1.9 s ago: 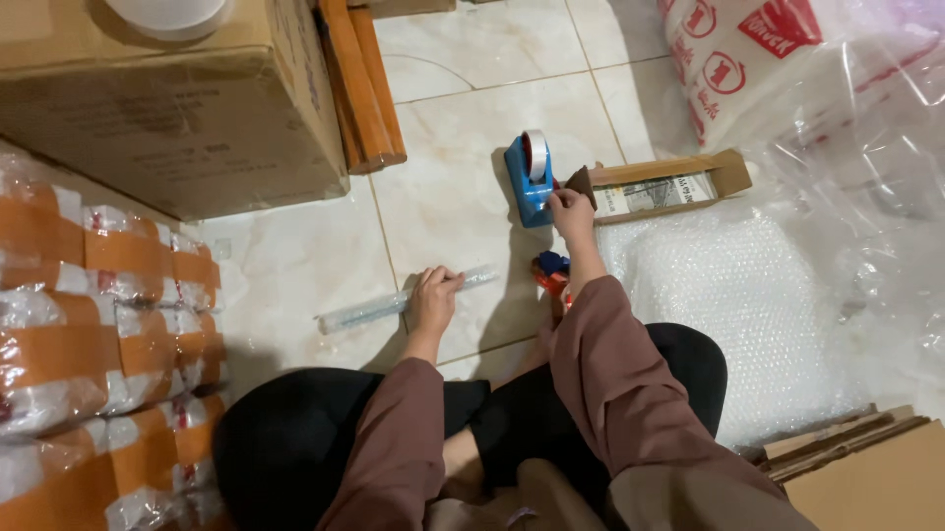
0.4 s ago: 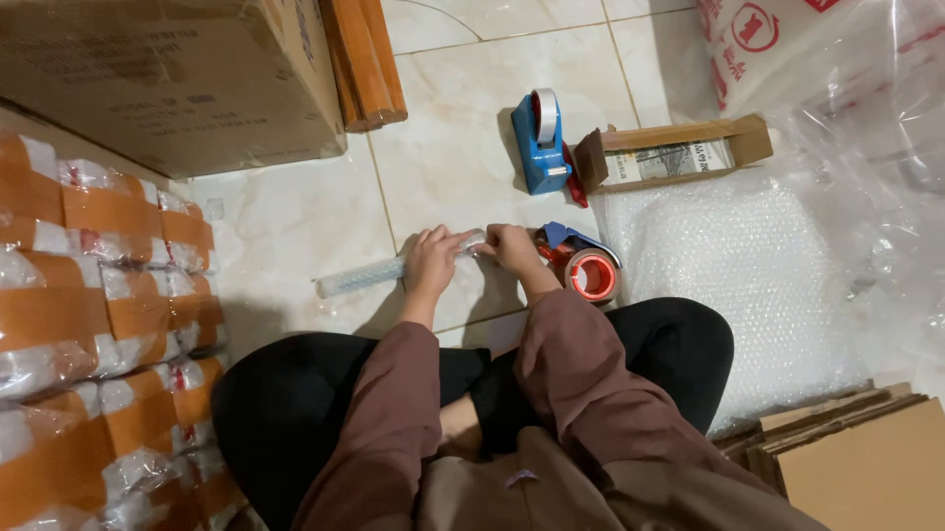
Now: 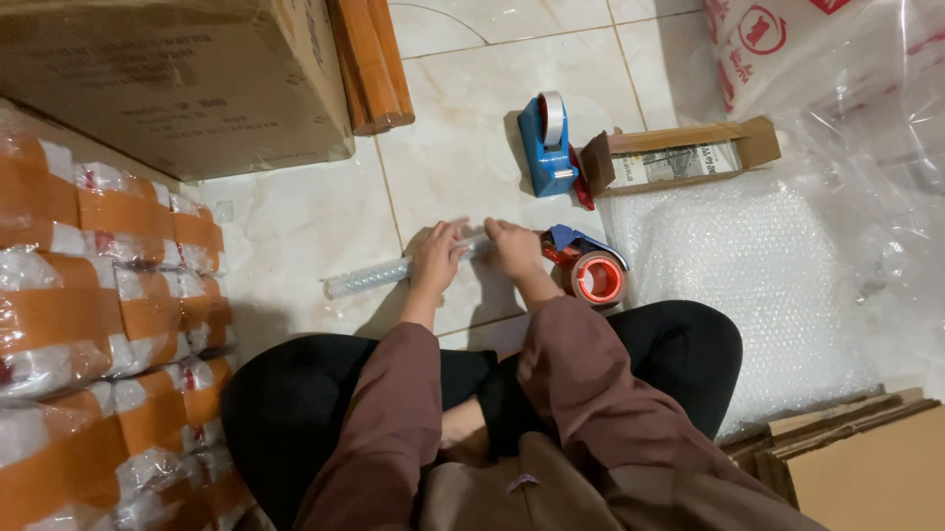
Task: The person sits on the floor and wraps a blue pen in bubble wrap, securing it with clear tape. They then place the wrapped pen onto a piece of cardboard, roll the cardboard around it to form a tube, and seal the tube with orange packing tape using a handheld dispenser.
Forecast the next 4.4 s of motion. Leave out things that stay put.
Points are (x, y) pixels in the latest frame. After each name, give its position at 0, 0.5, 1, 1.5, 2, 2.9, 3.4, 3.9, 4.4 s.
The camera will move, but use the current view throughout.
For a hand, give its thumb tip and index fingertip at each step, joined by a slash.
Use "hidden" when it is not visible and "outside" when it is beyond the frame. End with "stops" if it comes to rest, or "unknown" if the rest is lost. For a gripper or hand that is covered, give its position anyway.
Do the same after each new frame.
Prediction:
bubble-wrapped pen: (408, 267) (443, 238) (462, 218) (466, 217) (468, 215) (478, 215) (472, 212) (453, 239) (406, 224)
left hand: (468, 247)/(470, 225) (407, 264)/(408, 248) (418, 250)/(419, 245) (417, 252)/(422, 249) (413, 254)/(421, 246) (416, 259)/(400, 250) (410, 252)/(411, 240) (391, 274)/(395, 257) (457, 293)/(462, 288)
right hand: (484, 257)/(492, 237) (485, 214)/(479, 211) (567, 160)/(573, 161) (568, 170)/(570, 174) (556, 191)/(554, 194) (420, 246)/(428, 247) (426, 256)/(434, 251) (452, 274)/(447, 269) (503, 357)/(501, 338)

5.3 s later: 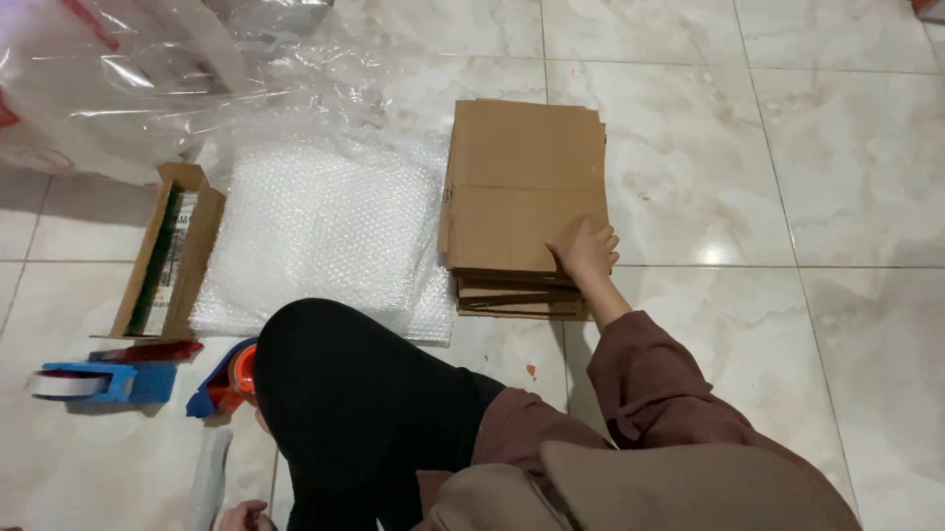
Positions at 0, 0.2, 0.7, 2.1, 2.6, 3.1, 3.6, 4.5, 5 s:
bubble-wrapped pen: (208, 490) (208, 490) (208, 490) (208, 490) (228, 471) (248, 452) (269, 432) (227, 491) (247, 492)
brown cardboard sheet: (527, 187) (528, 191) (524, 190) (89, 398) outside outside (214, 477) (150, 525) (165, 523)
left hand: (262, 514)/(265, 505) (268, 515)/(268, 510) (277, 509)/(280, 511) (307, 529)/outside outside outside outside outside outside
right hand: (544, 240)/(588, 222) (554, 246)/(591, 224) (572, 241)/(605, 224) (29, 486)/outside outside (234, 502)/(221, 504) (193, 503)/(165, 513) outside outside

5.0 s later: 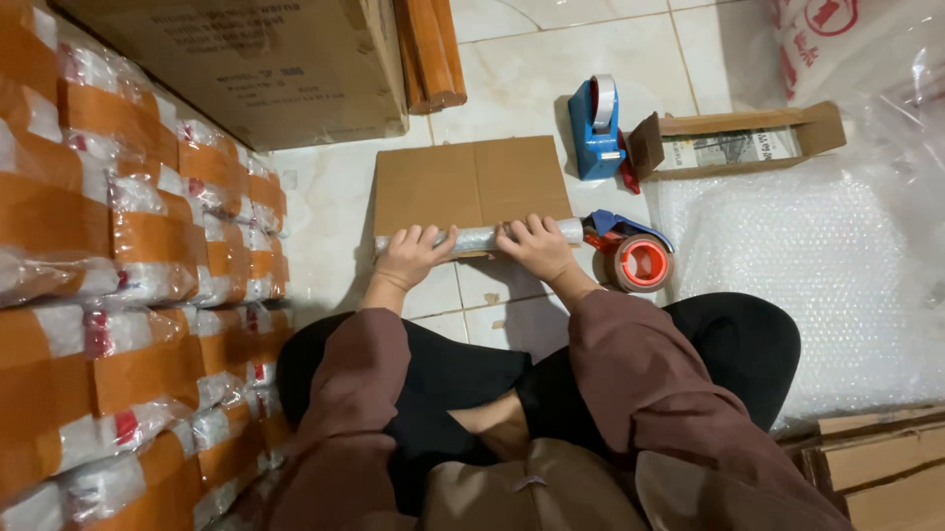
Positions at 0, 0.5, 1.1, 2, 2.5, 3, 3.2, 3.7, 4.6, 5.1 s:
bubble-wrapped pen: (477, 239) (480, 256) (479, 258) (476, 252) (475, 239) (473, 230) (474, 232) hidden hidden hidden
left hand: (456, 255)/(452, 232) (458, 272)/(462, 252) (459, 276)/(469, 251) (468, 269)/(464, 251) (474, 252)/(462, 240) (471, 239)/(466, 233) (469, 238)/(461, 238) (475, 239)/(462, 205) (477, 259)/(474, 251) (466, 264)/(467, 245)
right hand: (502, 234)/(501, 233) (494, 261)/(500, 249) (487, 270)/(491, 248) (476, 260)/(484, 248) (476, 248)/(479, 233) (481, 230)/(494, 225) (484, 231)/(493, 227) (482, 229)/(483, 199) (483, 259)/(493, 236) (485, 250)/(491, 231)

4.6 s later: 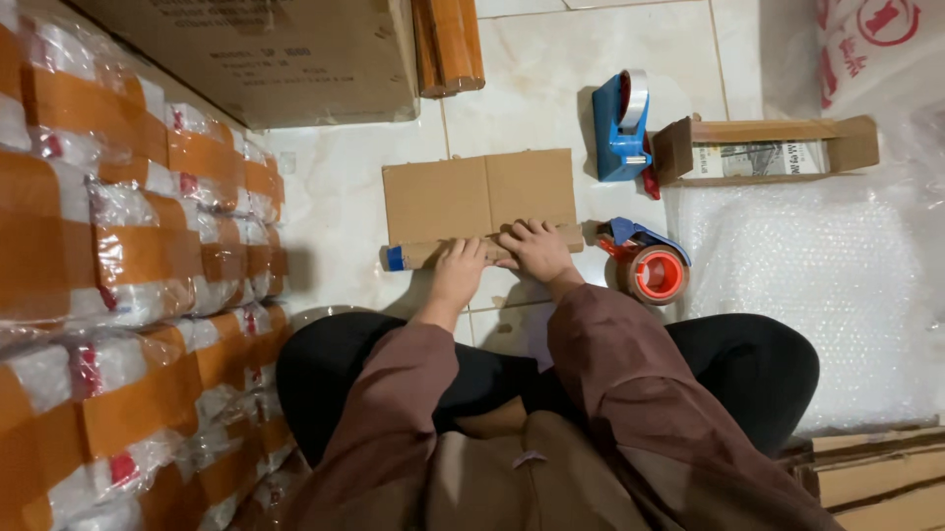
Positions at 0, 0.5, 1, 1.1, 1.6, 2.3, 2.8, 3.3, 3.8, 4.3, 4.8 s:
left hand: (486, 260)/(482, 251) (474, 265)/(476, 246) (482, 257)/(483, 227) (480, 254)/(489, 223) (483, 255)/(483, 227) (463, 259)/(453, 232) (470, 271)/(464, 245) (482, 260)/(463, 243) (475, 239)/(456, 231) (481, 257)/(471, 228) (478, 257)/(468, 223)
right hand: (494, 264)/(505, 240) (497, 256)/(505, 236) (492, 249)/(507, 228) (495, 251)/(507, 225) (508, 254)/(520, 223) (496, 251)/(511, 226) (503, 267)/(510, 239) (500, 272)/(489, 212) (492, 265)/(500, 238) (489, 251)/(496, 224) (489, 246)/(502, 226)

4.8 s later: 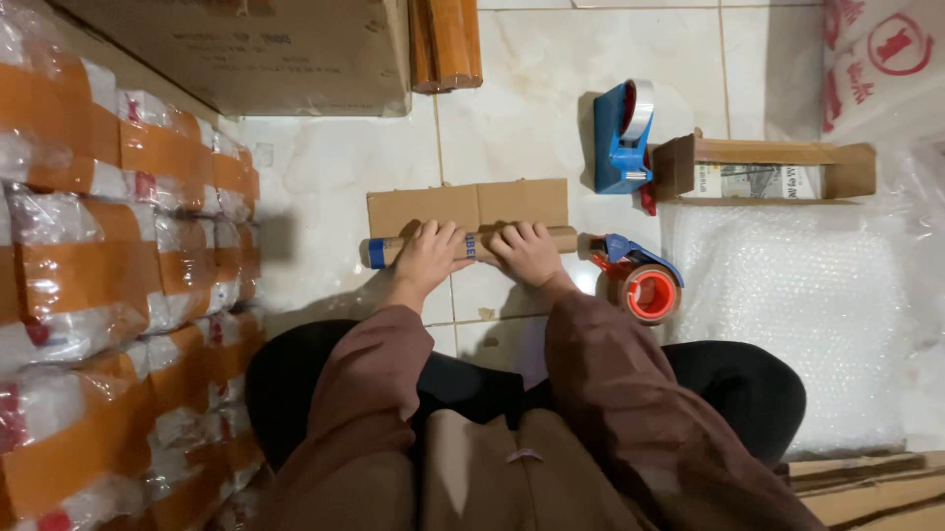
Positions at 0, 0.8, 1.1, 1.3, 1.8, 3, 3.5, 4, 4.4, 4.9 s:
brown cardboard sheet: (471, 229) (474, 214) (475, 240) (476, 246) (479, 240) (476, 234) (471, 247) (474, 262) (483, 250) (483, 245)
left hand: (469, 266)/(460, 231) (471, 239)/(461, 212) (474, 257)/(464, 235) (478, 255)/(465, 242) (478, 229)/(455, 227) (471, 255)/(460, 222) (474, 271)/(462, 234) (464, 284)/(466, 255) (474, 271)/(478, 248) (482, 262)/(483, 244)
right hand: (481, 258)/(496, 238) (482, 239)/(502, 215) (484, 256)/(501, 238) (486, 258)/(501, 235) (489, 216)/(489, 193) (480, 254)/(493, 216) (472, 261)/(492, 231) (489, 264)/(491, 259) (497, 245)/(499, 250) (660, 247)/(665, 232)

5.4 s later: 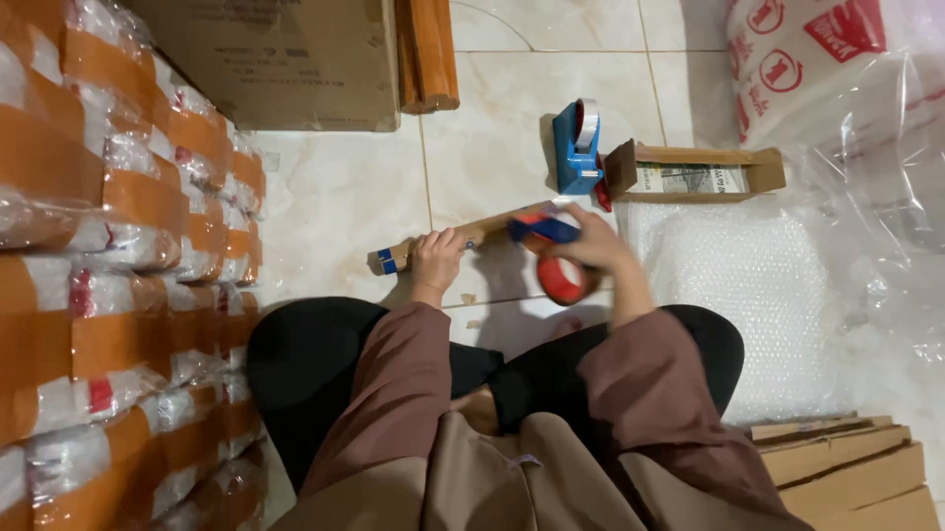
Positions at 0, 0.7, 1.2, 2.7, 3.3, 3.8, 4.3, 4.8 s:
brown cardboard sheet: (464, 237) (463, 231) (462, 232) (459, 237) (445, 219) (450, 224) (442, 215) (448, 216)
handheld orange packing tape dispenser: (557, 254) (473, 246) (480, 265) (484, 271) (452, 218) (472, 249) (457, 225) (466, 245)
left hand: (462, 254)/(458, 243) (446, 235)/(433, 217) (437, 244)/(451, 217) (440, 253)/(438, 243) (433, 243)/(422, 221) (435, 249)/(422, 223) (420, 219)/(420, 209) (435, 241)/(422, 219)
right hand: (541, 254)/(548, 215) (463, 238)/(470, 219) (472, 269)/(476, 233) (478, 276)/(476, 244) (445, 224)/(444, 194) (466, 255)/(464, 223) (447, 234)/(453, 203) (453, 258)/(460, 230)

